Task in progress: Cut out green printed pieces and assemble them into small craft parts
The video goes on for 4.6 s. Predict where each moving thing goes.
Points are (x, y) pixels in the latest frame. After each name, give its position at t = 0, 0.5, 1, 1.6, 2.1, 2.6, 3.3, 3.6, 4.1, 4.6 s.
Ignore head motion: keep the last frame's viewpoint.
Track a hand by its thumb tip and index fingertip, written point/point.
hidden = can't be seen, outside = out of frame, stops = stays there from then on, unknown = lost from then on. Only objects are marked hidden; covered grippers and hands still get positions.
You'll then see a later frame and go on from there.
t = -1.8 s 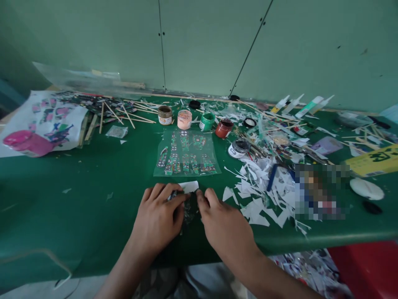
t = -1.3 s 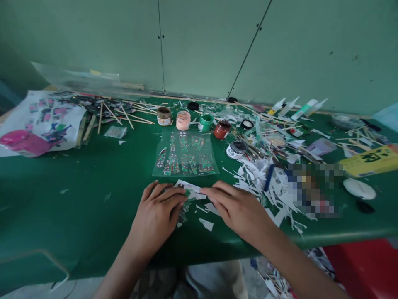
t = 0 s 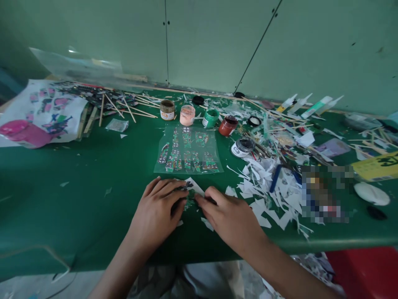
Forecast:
dark craft knife: (194, 199) (197, 198) (201, 200) (222, 189) (196, 201) (194, 199) (198, 196) (201, 199) (214, 209) (213, 196)
left hand: (183, 198)/(189, 195) (182, 198)/(189, 194) (182, 198)/(189, 195) (179, 197)/(189, 196) (180, 199)/(190, 197) (183, 200)/(189, 198) (183, 201)/(189, 201) (184, 201)/(189, 200) (182, 201)/(188, 200) (186, 207)/(191, 203)
right hand: (207, 203)/(195, 197) (215, 208)/(199, 197) (222, 209)/(202, 197) (229, 196)/(219, 188) (205, 205)/(195, 200) (205, 203)/(195, 200) (214, 208)/(199, 202) (217, 211)/(201, 202) (230, 215)/(216, 211) (222, 204)/(209, 194)

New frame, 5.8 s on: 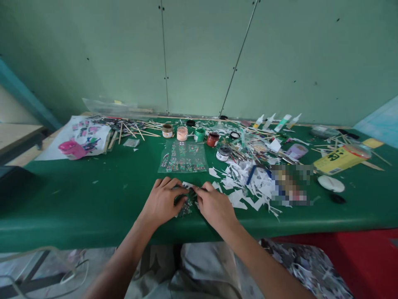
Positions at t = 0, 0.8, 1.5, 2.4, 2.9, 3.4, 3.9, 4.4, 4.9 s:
green printed cutout with white backing: (188, 199) (188, 199) (187, 200) (188, 201) (188, 200) (187, 201) (188, 201) (189, 194) (189, 191)
dark craft knife: (193, 192) (192, 192) (193, 193) (193, 192) (192, 192) (194, 194) (196, 197) (206, 186) (197, 191)
left hand: (183, 196)/(188, 193) (184, 196)/(188, 192) (183, 195)/(187, 193) (183, 196)/(188, 192) (184, 195)/(188, 191) (184, 195)/(188, 190) (184, 195)/(188, 190) (180, 196)/(188, 195) (174, 193)/(187, 196)
right hand: (199, 196)/(192, 188) (200, 196)/(193, 188) (200, 197)/(194, 187) (199, 198)/(193, 187) (201, 196)/(195, 189) (204, 200)/(196, 188) (206, 204)/(197, 190) (213, 189)/(206, 185) (200, 193)/(195, 191)

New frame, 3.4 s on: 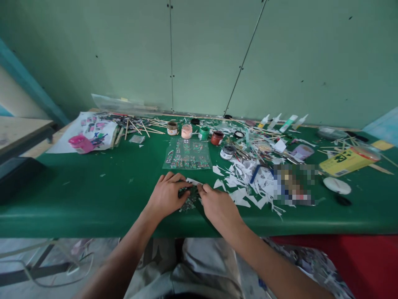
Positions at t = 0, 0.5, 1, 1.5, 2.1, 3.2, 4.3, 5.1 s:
green printed cutout with white backing: (191, 196) (191, 196) (192, 189) stops
dark craft knife: (197, 190) (199, 193) (210, 182) (201, 187) (195, 187) stops
left hand: (188, 191)/(192, 185) (188, 191)/(192, 186) (184, 191)/(192, 191) (178, 188)/(191, 191) (179, 190)/(191, 190) (181, 190)/(190, 192) stops
right hand: (207, 196)/(199, 184) (209, 199)/(201, 186) (216, 186)/(210, 181) (203, 189)/(199, 188) (203, 192)/(196, 186) (210, 199)/(198, 188) (203, 190)/(196, 191) (209, 194)/(197, 190)

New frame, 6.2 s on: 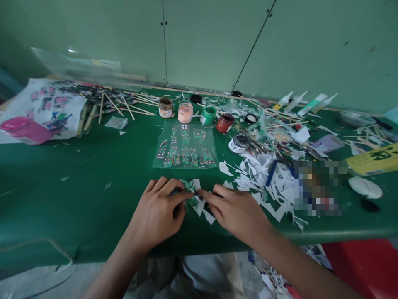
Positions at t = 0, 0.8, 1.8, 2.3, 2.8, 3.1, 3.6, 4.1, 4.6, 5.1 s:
green printed cutout with white backing: (190, 194) (193, 193) (194, 198) (191, 197) (193, 202) (193, 200) (194, 201) (192, 198) (194, 201) (195, 202)
dark craft knife: (197, 194) (200, 194) (207, 200) (207, 216) (210, 188) (202, 190) (200, 191) (217, 187) (202, 190) (200, 192)
left hand: (181, 200)/(193, 195) (181, 200)/(193, 198) (185, 202)/(194, 198) (179, 197)/(188, 196) (183, 201)/(195, 191) (182, 202)/(196, 190) (186, 202)/(195, 189) (178, 198)/(193, 194) (189, 201)/(197, 192) (190, 200)/(195, 189)
right hand: (212, 199)/(197, 190) (219, 202)/(201, 191) (228, 215)/(210, 196) (210, 218)/(204, 206) (218, 195)/(207, 183) (213, 198)/(203, 184) (215, 206)/(203, 184) (225, 197)/(213, 182) (214, 199)/(204, 184) (212, 200)/(203, 184)

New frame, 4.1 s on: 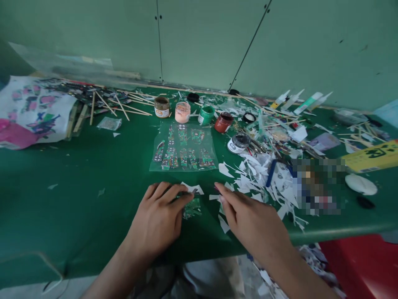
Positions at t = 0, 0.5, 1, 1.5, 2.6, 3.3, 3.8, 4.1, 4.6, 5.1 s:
green printed cutout with white backing: (192, 203) (194, 206) (196, 207) (196, 206) (193, 207) (187, 203) (187, 203) (187, 204) (189, 191) (189, 190)
dark craft knife: (218, 190) (202, 193) (200, 195) (199, 195) (207, 196) (198, 201) (197, 200) (197, 201) (207, 197) (200, 202)
left hand: (178, 203)/(193, 198) (189, 206)/(197, 196) (190, 205)/(195, 193) (188, 204)/(195, 193) (185, 205)/(194, 193) (167, 203)/(191, 202) (167, 203)/(191, 203) (167, 202)/(190, 203) (171, 199)/(193, 199) (172, 199)/(194, 200)
right hand: (226, 201)/(213, 185) (215, 203)/(203, 188) (212, 204)/(202, 188) (212, 203)/(201, 186) (221, 208)/(205, 190) (212, 209)/(199, 198) (211, 211)/(198, 197) (217, 216)/(200, 198) (218, 206)/(204, 193) (211, 210)/(198, 197)

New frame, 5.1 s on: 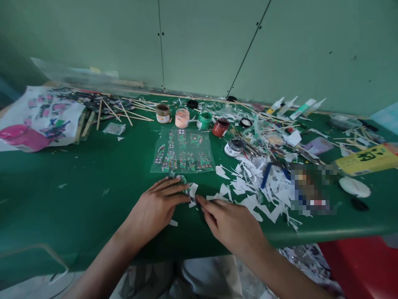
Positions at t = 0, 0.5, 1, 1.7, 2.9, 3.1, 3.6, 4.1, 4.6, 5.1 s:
dark craft knife: (198, 202) (197, 202) (195, 204) (197, 211) (195, 197) (194, 198) (193, 198) (193, 197) (210, 198) (196, 201)
left hand: (172, 199)/(192, 199) (172, 199)/(193, 200) (172, 198)/(191, 200) (171, 196)/(186, 192) (181, 201)/(189, 194) (181, 200)/(190, 194) (179, 201)/(189, 194) (178, 200)/(189, 194) (175, 202)/(192, 199) (172, 201)/(189, 201)
right hand: (208, 209)/(196, 197) (208, 210)/(195, 196) (212, 219)/(196, 198) (206, 219)/(197, 205) (207, 206)/(195, 189) (207, 206)/(196, 188) (207, 208)/(195, 188) (209, 210)/(196, 190) (219, 207)/(205, 191) (207, 207)/(192, 195)

